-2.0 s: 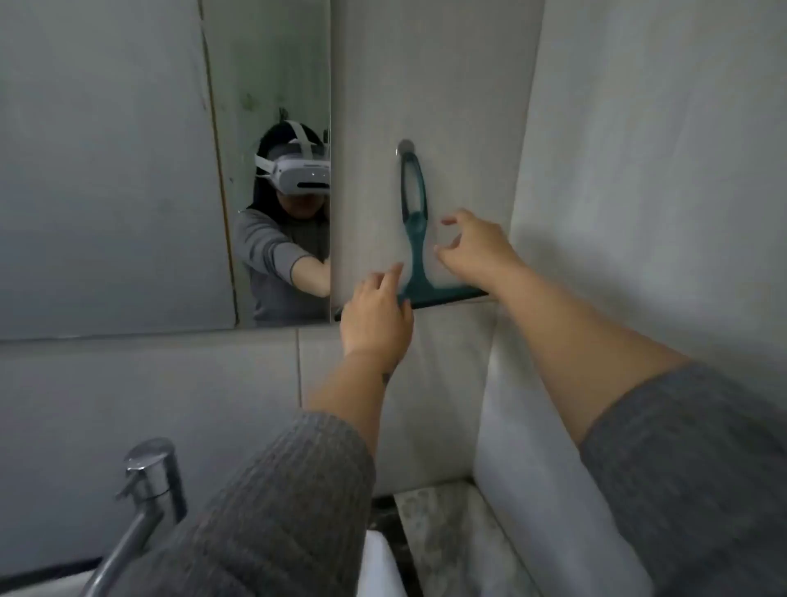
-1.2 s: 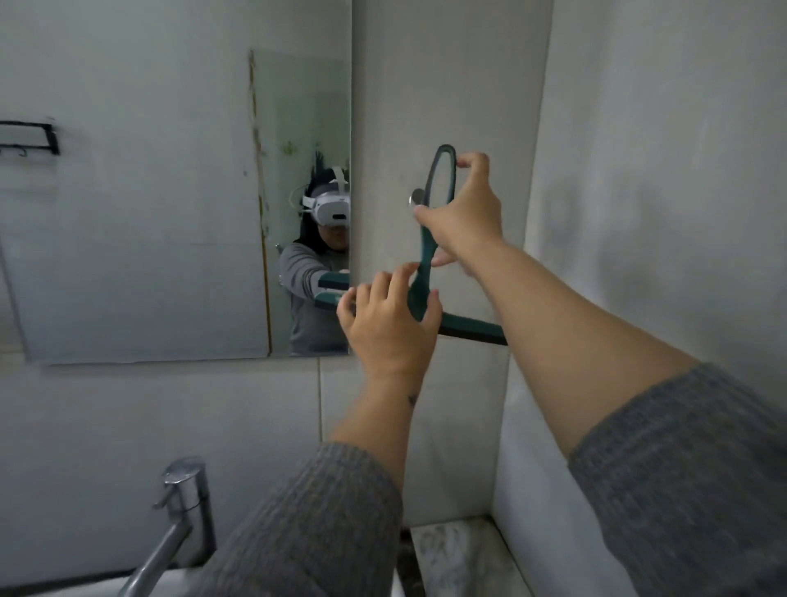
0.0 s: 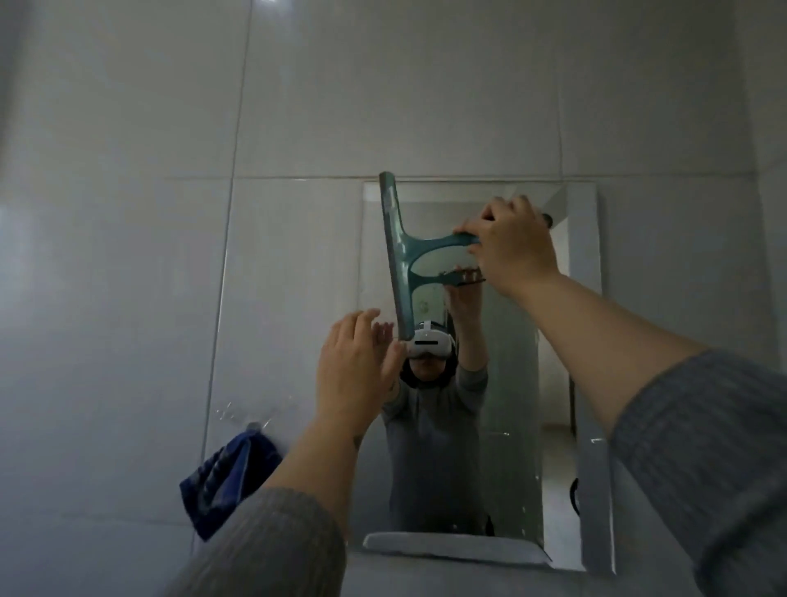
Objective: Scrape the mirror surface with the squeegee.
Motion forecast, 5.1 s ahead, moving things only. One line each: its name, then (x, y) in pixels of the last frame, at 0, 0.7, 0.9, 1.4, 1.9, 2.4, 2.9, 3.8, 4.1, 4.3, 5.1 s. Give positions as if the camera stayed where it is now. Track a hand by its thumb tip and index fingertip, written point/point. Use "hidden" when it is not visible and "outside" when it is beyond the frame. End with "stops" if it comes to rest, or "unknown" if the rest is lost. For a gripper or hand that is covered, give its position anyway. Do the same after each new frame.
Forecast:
teal squeegee: (424, 246) (399, 200) (429, 201) (505, 213) (563, 249) (507, 297) (419, 305) (543, 310) (555, 329) (548, 352) (426, 403)
left hand: (400, 339)/(379, 309) (433, 363)/(392, 312) (433, 364)/(393, 312) (432, 364)/(392, 313) (432, 367)/(389, 315) (415, 390)/(378, 335) (401, 377)/(358, 327) (420, 397)/(382, 342) (424, 398)/(383, 342) (427, 399)/(385, 344) (393, 374)/(377, 346)
right hand: (471, 237)/(460, 219) (432, 200)/(419, 182) (464, 202)/(449, 185) (547, 222)/(530, 205) (580, 267)/(584, 251) (490, 306)/(500, 304) (426, 326)/(426, 310) (561, 326)/(567, 312) (559, 346)/(569, 354) (547, 365)/(551, 376) (426, 417)/(430, 413)

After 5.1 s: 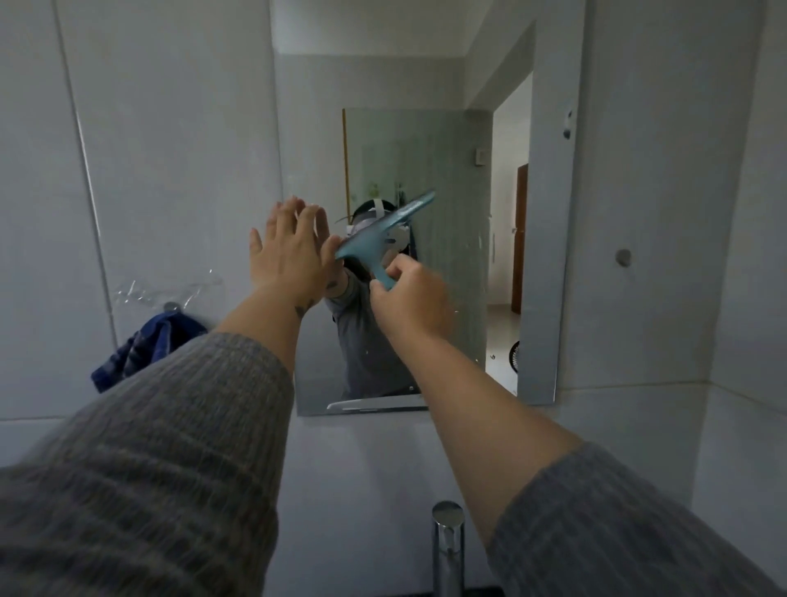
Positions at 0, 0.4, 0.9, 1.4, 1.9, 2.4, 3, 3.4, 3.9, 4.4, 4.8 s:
teal squeegee: (375, 261) (425, 275) (524, 280) (514, 333) (397, 365) (394, 385) (511, 388) (538, 413) (556, 460) (614, 465) (669, 453)
left hand: (334, 233)/(311, 201) (353, 283)/(360, 225) (340, 292)/(358, 238) (340, 293)/(360, 237) (355, 284)/(361, 237) (364, 322)/(361, 268) (418, 355)/(418, 300) (427, 362)/(425, 301) (430, 364)/(426, 306) (554, 433)/(579, 398) (577, 433)/(630, 400)
right hand: (375, 277)/(380, 273) (450, 282)/(448, 273) (537, 296)/(548, 297) (505, 340)/(517, 355) (402, 371)/(409, 372) (420, 384)/(414, 371) (524, 393)/(531, 390) (537, 421)/(546, 427) (548, 464)/(557, 474) (625, 463)/(634, 442) (673, 408)/(711, 382)

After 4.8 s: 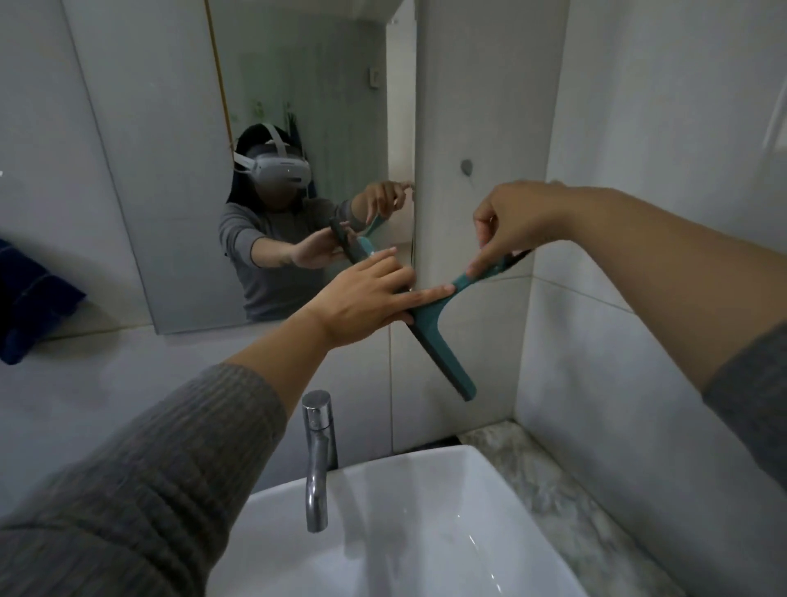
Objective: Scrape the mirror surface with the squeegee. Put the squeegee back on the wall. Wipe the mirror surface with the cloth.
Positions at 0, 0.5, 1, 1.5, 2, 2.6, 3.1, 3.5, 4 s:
teal squeegee: (443, 298) (472, 249) (471, 243) (470, 244) (471, 250) (454, 217) stops
blue checked cloth: (31, 302) (31, 302) (31, 302) (31, 302) (31, 302) (31, 302) (0, 297) outside (65, 184)
left hand: (410, 311)/(445, 277) (455, 306)/(461, 256) (463, 290)/(463, 249) (461, 289)/(459, 248) (449, 281)/(453, 264) (116, 263)/(129, 256) outside outside outside
right hand: (466, 275)/(495, 253) (457, 197)/(480, 178) (456, 204)/(470, 182) (458, 202)/(474, 182) (462, 210)/(483, 184) (200, 254)/(204, 250) outside outside (21, 103)/(20, 65)

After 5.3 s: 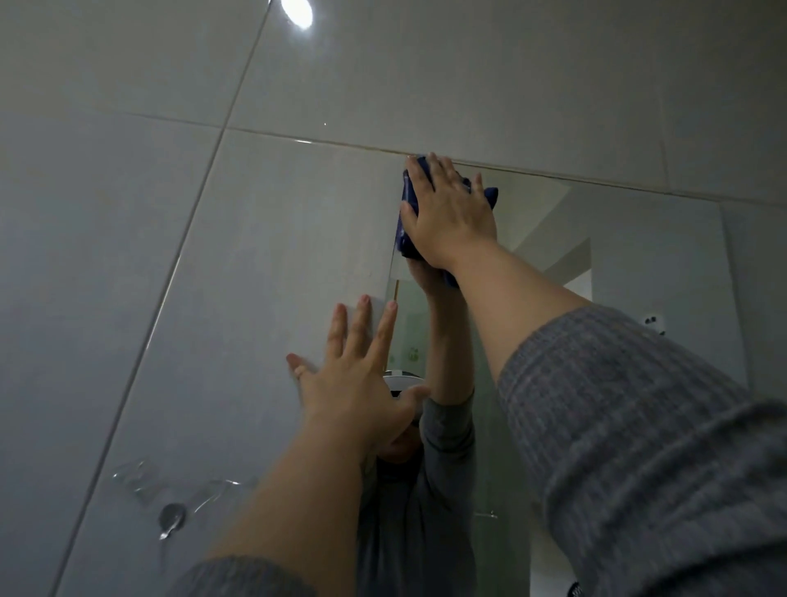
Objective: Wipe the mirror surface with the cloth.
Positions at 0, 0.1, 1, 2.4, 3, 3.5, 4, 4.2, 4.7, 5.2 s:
blue checked cloth: (437, 212) (453, 213) (685, 285) (459, 324) (686, 408) (753, 507) (582, 464) (498, 438) (458, 519) (656, 573)
left hand: (431, 381)/(394, 297) (431, 381)/(393, 297) (501, 410)/(433, 306) (454, 477)/(381, 388) (454, 476)/(381, 388) (458, 479)/(390, 389) (431, 509)/(358, 406) (406, 557)/(335, 451) (403, 572)/(333, 461) outside/(394, 504)
right hand: (406, 196)/(415, 152) (422, 191)/(431, 149) (668, 245)/(692, 208) (399, 316)/(393, 269) (617, 379)/(635, 327) (675, 456)/(705, 410) (501, 426)/(522, 371) (427, 410)/(441, 353) (390, 507)/(388, 438) (568, 537)/(577, 472)

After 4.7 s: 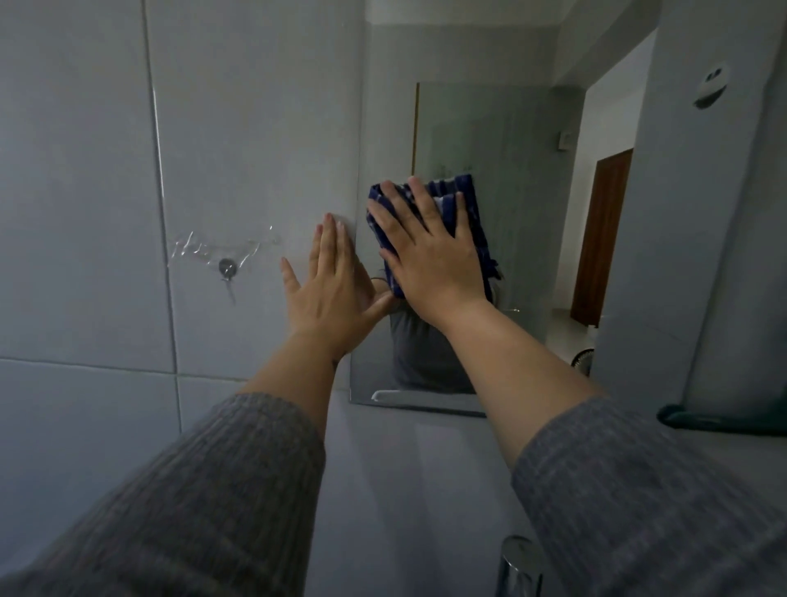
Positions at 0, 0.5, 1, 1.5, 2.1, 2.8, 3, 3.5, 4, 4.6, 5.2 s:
blue checked cloth: (430, 236) (585, 259) (658, 346) (515, 317) (409, 345) (613, 371) (667, 391) (610, 424) (489, 402) (301, 356) (201, 329)
left hand: (398, 287)/(336, 218) (431, 319)/(389, 245) (430, 323)/(388, 247) (407, 325)/(371, 259) (374, 395)/(331, 336) (400, 410)/(348, 336) (407, 413)/(347, 336) (390, 421)/(353, 336) (371, 430)/(350, 347) (242, 361)/(244, 319) (157, 286)/(185, 271)
right hand: (385, 247)/(378, 193) (535, 259)/(553, 209) (633, 323)/(672, 294) (468, 307)/(486, 263) (370, 358)/(359, 318) (565, 377)/(569, 330) (617, 396)/(630, 347) (558, 426)/(561, 387) (446, 411)/(434, 376) (273, 353)/(275, 307) (203, 278)/(197, 267)

